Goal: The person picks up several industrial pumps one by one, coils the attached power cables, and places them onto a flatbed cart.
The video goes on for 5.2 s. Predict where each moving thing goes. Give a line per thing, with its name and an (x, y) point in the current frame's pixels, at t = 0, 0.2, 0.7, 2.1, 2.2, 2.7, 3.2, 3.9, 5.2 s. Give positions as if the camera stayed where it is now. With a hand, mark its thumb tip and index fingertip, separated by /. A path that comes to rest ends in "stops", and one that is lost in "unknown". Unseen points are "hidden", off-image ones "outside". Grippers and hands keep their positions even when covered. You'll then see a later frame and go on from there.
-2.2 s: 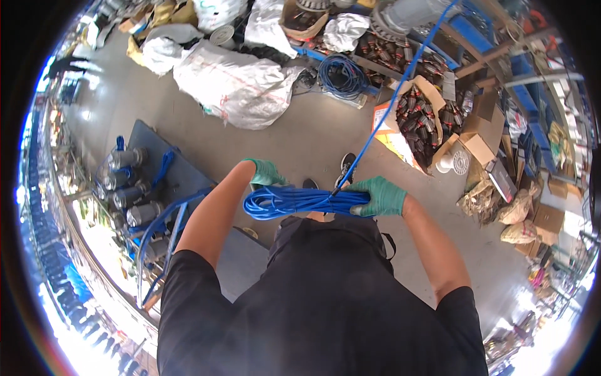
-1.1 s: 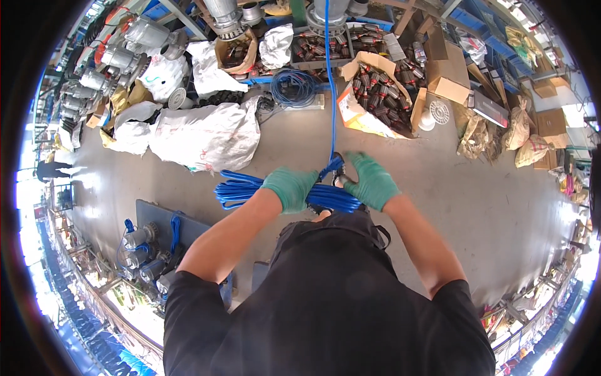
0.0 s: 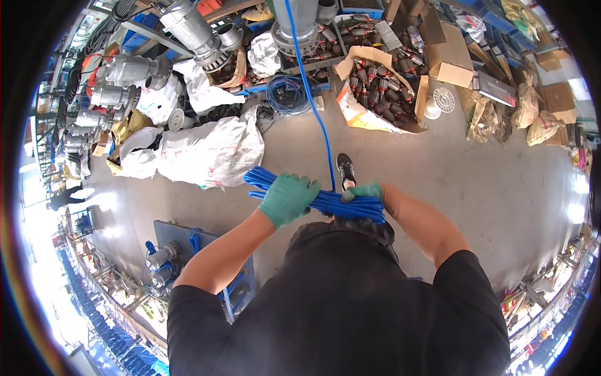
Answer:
blue power cable bundle: (317, 199) (315, 199) (302, 177) (315, 109) (317, 108) (283, 81) (281, 52) outside outside
left hand: (307, 213)/(314, 187) (306, 210)/(309, 196) (300, 172)/(298, 167) (286, 111)/(301, 80) (286, 117)/(297, 91) (264, 85)/(274, 69) (255, 62)/(265, 54) outside outside
right hand: (342, 198)/(332, 215) (343, 187)/(344, 185) (338, 182)/(327, 167) (347, 121)/(339, 132) (343, 112)/(339, 105) (312, 93)/(312, 76) (298, 60)/(282, 32) outside unknown

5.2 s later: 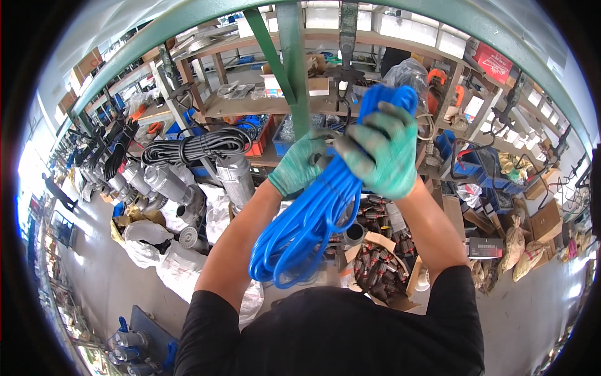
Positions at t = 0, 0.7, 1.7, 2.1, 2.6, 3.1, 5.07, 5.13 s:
blue power cable bundle: (333, 188) (338, 126) (354, 152) stops
left hand: (332, 160)/(338, 142) (316, 153)/(317, 132) (229, 248)/(234, 238) (224, 266)/(228, 249) (273, 323)/(261, 285) unknown
right hand: (343, 154)/(339, 148) (365, 129)/(353, 102) (324, 157)/(336, 125) (263, 296)/(272, 257) (236, 300)/(244, 288) (240, 318)/(249, 308) (413, 259)/(424, 239) (412, 258)/(425, 236)

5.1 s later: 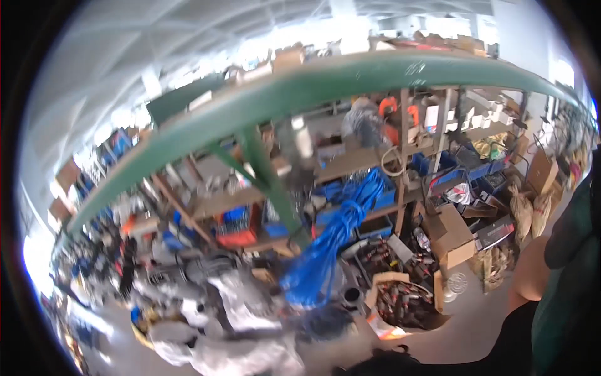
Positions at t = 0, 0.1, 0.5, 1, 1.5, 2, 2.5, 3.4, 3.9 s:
left hand: outside/(276, 365) outside/(263, 373) outside/(285, 368) outside outside outside outside (510, 321)/(504, 321) (525, 318)/(520, 320)
right hand: (406, 315)/(412, 298) (404, 317)/(410, 298) (402, 315)/(406, 299) (322, 358)/(317, 347) (333, 353)/(330, 349) (362, 335)/(364, 332) (319, 352)/(318, 351) unknown

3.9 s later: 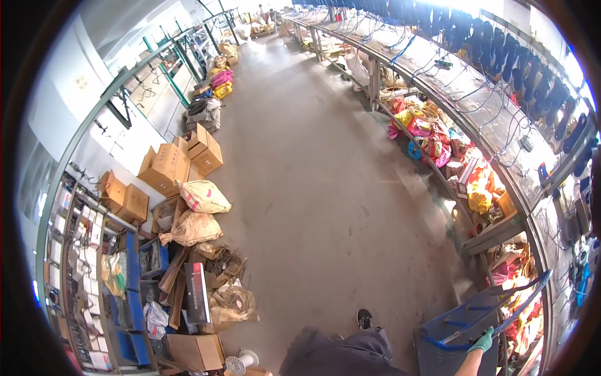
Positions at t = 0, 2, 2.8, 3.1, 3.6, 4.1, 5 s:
empty flatbed cart: (460, 352) (347, 120) (359, 166) stops
left hand: (267, 354)/(270, 355) (302, 74)/(300, 75) (303, 116)/(302, 118) (340, 137)/(343, 140) (400, 208)/(401, 211) (444, 344)/(443, 344) unknown
right hand: (492, 326)/(483, 332) (253, 226)/(251, 232) (284, 172)/(283, 180) (254, 214)/(251, 213) (272, 253)/(272, 252) (304, 301)/(306, 300) outside

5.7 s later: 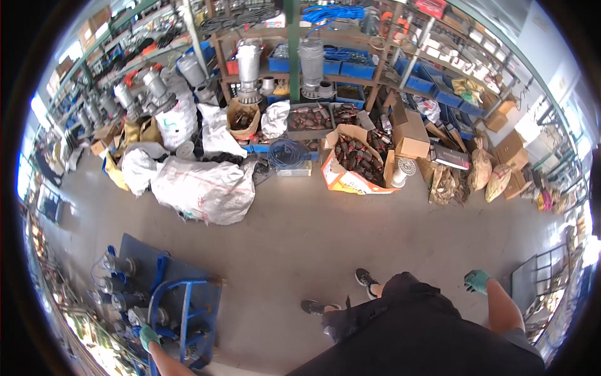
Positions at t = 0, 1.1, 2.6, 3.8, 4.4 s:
blue flatbed cart loaded with pumps: (169, 296) (228, 306) (422, 302) (380, 313) (382, 315)
gray submersible pump: (119, 265) (119, 265) (119, 265) (336, 306) (345, 297)
blue power cable bundle: hidden hidden (390, 299) (390, 299) (392, 328)
left hand: (144, 325)/(145, 327) (254, 331)/(254, 334) (476, 298)/(478, 297) (505, 278)/(513, 283) (505, 279)/(512, 291)
right hand: (466, 280)/(464, 281) (432, 219)/(429, 220) (407, 168)/(404, 170) (347, 302)/(338, 304) (354, 296)/(347, 292)

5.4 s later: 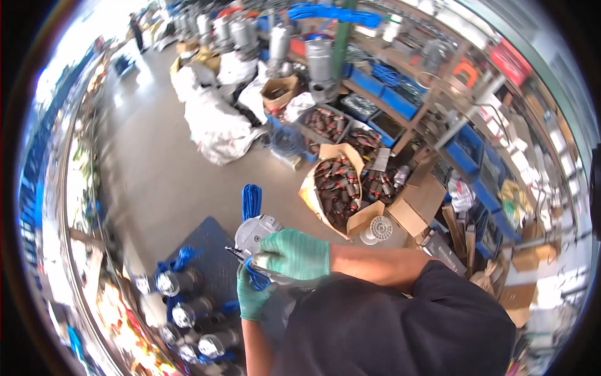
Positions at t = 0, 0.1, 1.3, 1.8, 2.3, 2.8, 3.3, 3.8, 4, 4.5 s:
gray submersible pump: (260, 240) (287, 231) (392, 90) (403, 82) (408, 88) (408, 102) (398, 100) (396, 93) stops
blue power cable bundle: (252, 226) (344, 211) (395, 52) (403, 47) (412, 49) (415, 55) (385, 94) (377, 59) (361, 50) (376, 81)
left hand: (276, 285)/(253, 261) (293, 265)/(274, 245) (383, 135)/(383, 116) (397, 111)/(395, 106) (401, 117)/(400, 108) (394, 130)/(396, 109) (372, 124)/(368, 125) (347, 108)/(349, 113) (318, 114)/(318, 116) (311, 166)/(311, 151)
right hand: (260, 261)/(258, 260) (278, 253)/(283, 252) (393, 97)/(395, 101) (405, 84)/(408, 91) (413, 80)/(414, 88) (415, 101)/(416, 107) (409, 113)/(409, 115) (411, 117)/(418, 104) (387, 131)/(388, 128) (351, 155)/(342, 163)

